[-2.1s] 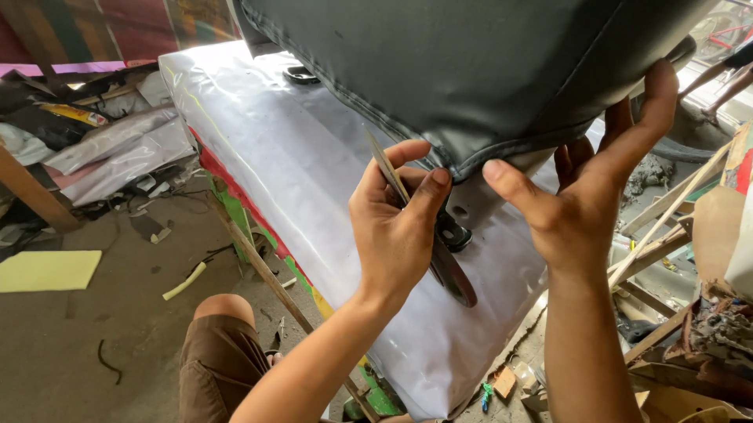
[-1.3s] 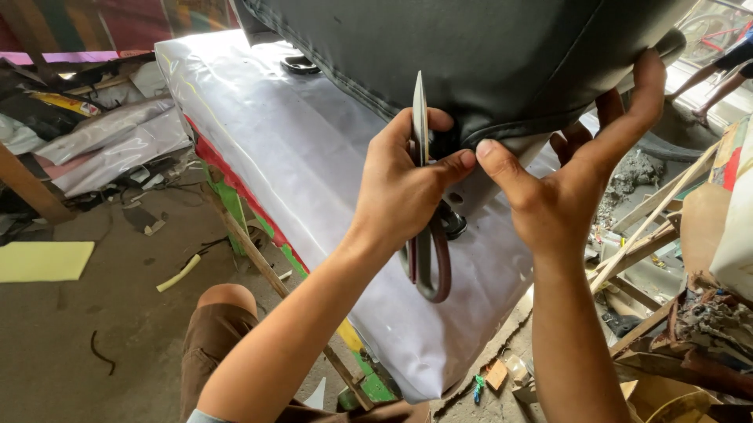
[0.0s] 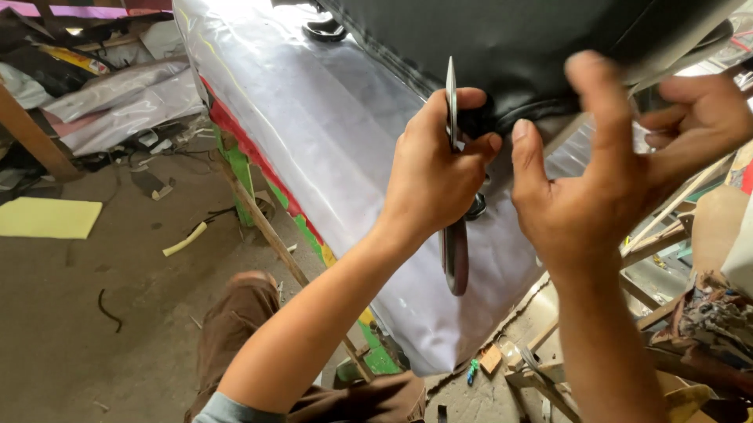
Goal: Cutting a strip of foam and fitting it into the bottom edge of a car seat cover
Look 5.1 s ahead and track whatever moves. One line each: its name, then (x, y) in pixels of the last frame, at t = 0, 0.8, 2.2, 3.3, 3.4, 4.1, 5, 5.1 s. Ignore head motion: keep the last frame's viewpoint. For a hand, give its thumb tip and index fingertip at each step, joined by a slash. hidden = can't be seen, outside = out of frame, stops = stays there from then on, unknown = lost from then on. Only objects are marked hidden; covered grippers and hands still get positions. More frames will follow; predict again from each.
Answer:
scissors with dark red handles: (453, 174) (426, 210) stops
left hand: (490, 142)/(480, 110) (459, 129)/(471, 115) (465, 124)/(479, 102) (424, 124)/(482, 111) (451, 116)/(482, 108) (458, 127)/(485, 112) (434, 138)/(457, 118) (441, 153)/(470, 124)
right hand: (530, 112)/(588, 61) (522, 137)/(502, 101) (557, 123)/(634, 98) (571, 113)/(675, 54) (579, 128)/(691, 50) (546, 125)/(679, 57) (500, 111)/(657, 44) (499, 112)/(650, 34)

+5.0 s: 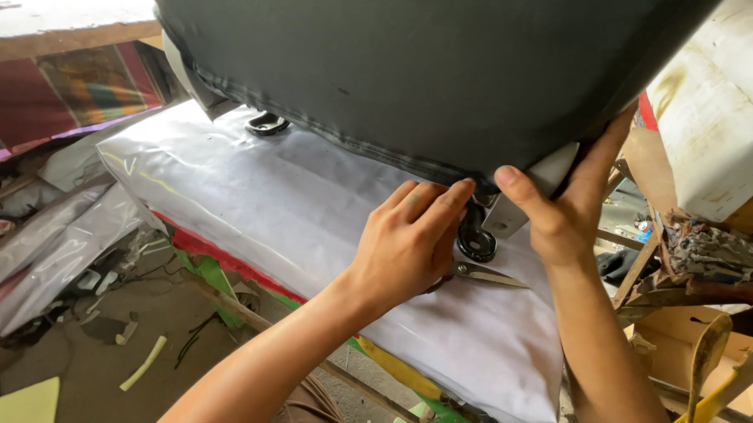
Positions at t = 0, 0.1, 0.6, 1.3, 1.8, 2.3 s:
scissors with dark red handles: (460, 269) (460, 269) (458, 272) (361, 249) (376, 179) (393, 192)
left hand: (452, 208)/(470, 185) (458, 215)/(478, 184) (428, 277)/(419, 262) (332, 250)/(321, 213) (345, 181)/(327, 167) (357, 190)/(343, 171)
right hand: (506, 168)/(625, 83) (507, 170)/(618, 78) (541, 189)/(632, 112) (491, 195)/(488, 183) (489, 200)/(488, 186) (504, 200)/(510, 198)

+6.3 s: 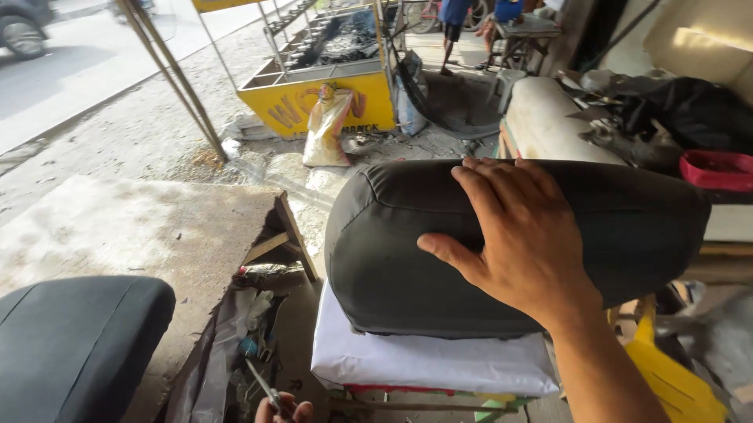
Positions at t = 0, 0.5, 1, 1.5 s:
scissors with dark red handles: (275, 398) (245, 361) outside outside
left hand: (272, 403)/(292, 399) (251, 342)/(274, 357) outside outside
right hand: (421, 239)/(458, 171) outside/(457, 333) outside outside

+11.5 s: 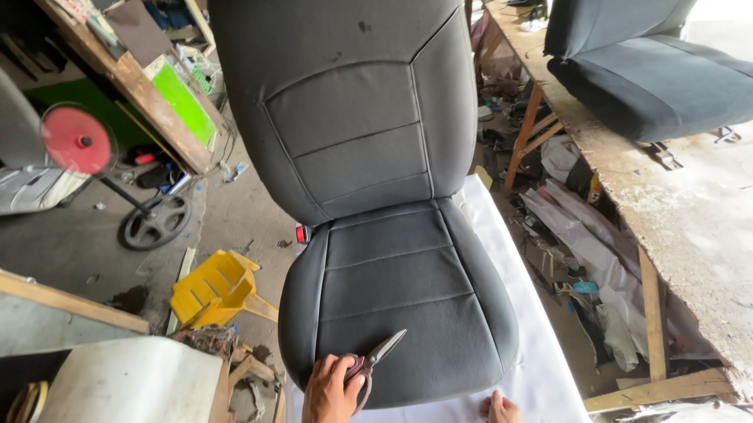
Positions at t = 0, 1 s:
scissors with dark red handles: (369, 361) outside
left hand: (361, 377)/(355, 364) outside
right hand: (496, 390)/(483, 407) outside

